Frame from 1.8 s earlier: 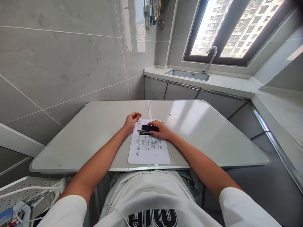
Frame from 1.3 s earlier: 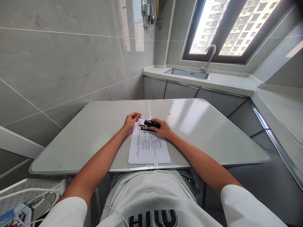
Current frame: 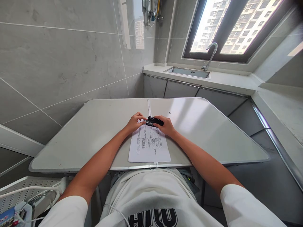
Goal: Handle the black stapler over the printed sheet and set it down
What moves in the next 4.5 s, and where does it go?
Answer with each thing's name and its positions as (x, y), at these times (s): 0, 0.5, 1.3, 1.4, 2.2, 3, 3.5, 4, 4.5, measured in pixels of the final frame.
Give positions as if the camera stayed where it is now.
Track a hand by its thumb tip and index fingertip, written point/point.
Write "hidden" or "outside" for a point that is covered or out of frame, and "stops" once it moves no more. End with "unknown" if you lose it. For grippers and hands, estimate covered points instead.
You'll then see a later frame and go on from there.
black stapler with orange button: (154, 121) (155, 121) (158, 122) (158, 122) (151, 124) (164, 129) (171, 128) stops
printed white paper sheet: (150, 141) (150, 141) (150, 141) (150, 141) (150, 141) (169, 141) (175, 140) stops
left hand: (147, 122)/(148, 120) (147, 123)/(148, 119) (146, 122)/(146, 123) (146, 122)/(146, 122) (145, 122)/(143, 116) (136, 117)/(137, 114) (136, 119)/(138, 117) (138, 120)/(135, 116) (138, 120)/(135, 115)
right hand: (154, 124)/(153, 119) (154, 123)/(153, 119) (156, 123)/(156, 119) (157, 123)/(156, 119) (150, 127)/(149, 120) (166, 133)/(165, 129) (172, 132)/(170, 127) stops

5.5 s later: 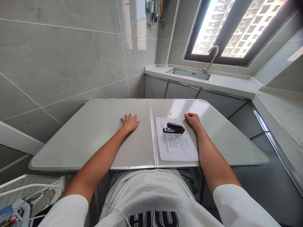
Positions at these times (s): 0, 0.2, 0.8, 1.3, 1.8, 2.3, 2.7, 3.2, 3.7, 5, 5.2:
black stapler with orange button: (174, 129) (174, 129) (174, 129) (174, 129) (174, 129) (173, 128) (171, 130) (165, 130) (165, 131) (148, 133) (141, 132)
printed white paper sheet: (176, 139) (176, 139) (176, 139) (176, 139) (176, 139) (176, 139) (174, 142) (169, 142) (169, 142) (149, 144) (141, 143)
right hand: (184, 115)/(185, 118) (184, 115)/(185, 118) (183, 115)/(184, 119) (183, 115)/(185, 119) (184, 114)/(186, 118) (172, 130)/(169, 128) (172, 132)/(168, 130) (164, 132)/(161, 130) (164, 132)/(161, 131) (144, 134)/(142, 132) (137, 132)/(135, 131)

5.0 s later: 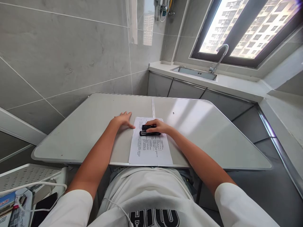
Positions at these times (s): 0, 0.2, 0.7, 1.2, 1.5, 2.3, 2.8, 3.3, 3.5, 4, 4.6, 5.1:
black stapler with orange button: (150, 131) (142, 129) (136, 128) stops
printed white paper sheet: (150, 142) (142, 140) (135, 139) stops
left hand: (134, 128)/(131, 114) (126, 126)/(124, 115) (114, 106)/(114, 104) (113, 103)/(116, 104) (114, 103)/(117, 104) (124, 106)/(126, 109) (125, 107)/(127, 109) (124, 104)/(126, 106) stops
right hand: (147, 131)/(144, 130) (139, 130)/(137, 128) (134, 125)/(130, 121) (174, 113)/(176, 111) (175, 113)/(174, 113) (141, 113)/(140, 113) (137, 112)/(136, 112) (145, 112)/(145, 115) (148, 122)/(147, 125) (148, 129)/(145, 127) (147, 127)/(150, 135) (144, 126)/(144, 124)

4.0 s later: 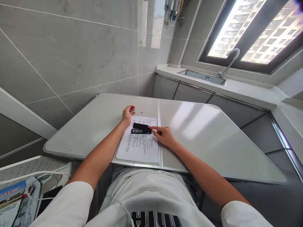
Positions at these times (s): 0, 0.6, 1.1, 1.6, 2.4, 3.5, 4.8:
black stapler with orange button: (142, 129) (142, 129) (141, 129) (140, 128) (135, 109) (144, 129) (144, 129)
left hand: (131, 106)/(133, 107) (131, 106)/(133, 107) (131, 106)/(132, 107) (129, 105)/(131, 106) (120, 100)/(129, 99) (121, 101)/(127, 100) (121, 103)/(125, 102)
right hand: (153, 130)/(150, 128) (152, 128)/(154, 137) (149, 127)/(149, 125) (141, 131)/(139, 126) (134, 114)/(128, 113) (145, 112)/(144, 111) (126, 110)/(122, 109)

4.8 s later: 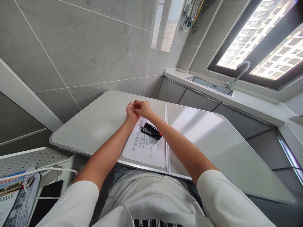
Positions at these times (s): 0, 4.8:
left hand: (131, 102)/(136, 101) (54, 143)/(51, 142)

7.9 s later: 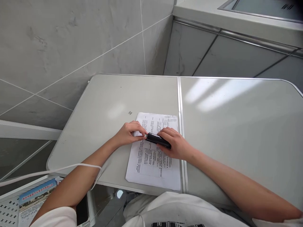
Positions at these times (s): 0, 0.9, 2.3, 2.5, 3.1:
right hand: (159, 144)/(156, 140) (158, 145)/(153, 139) (155, 148)/(155, 144) (156, 146)/(156, 144) (173, 126)/(173, 119)

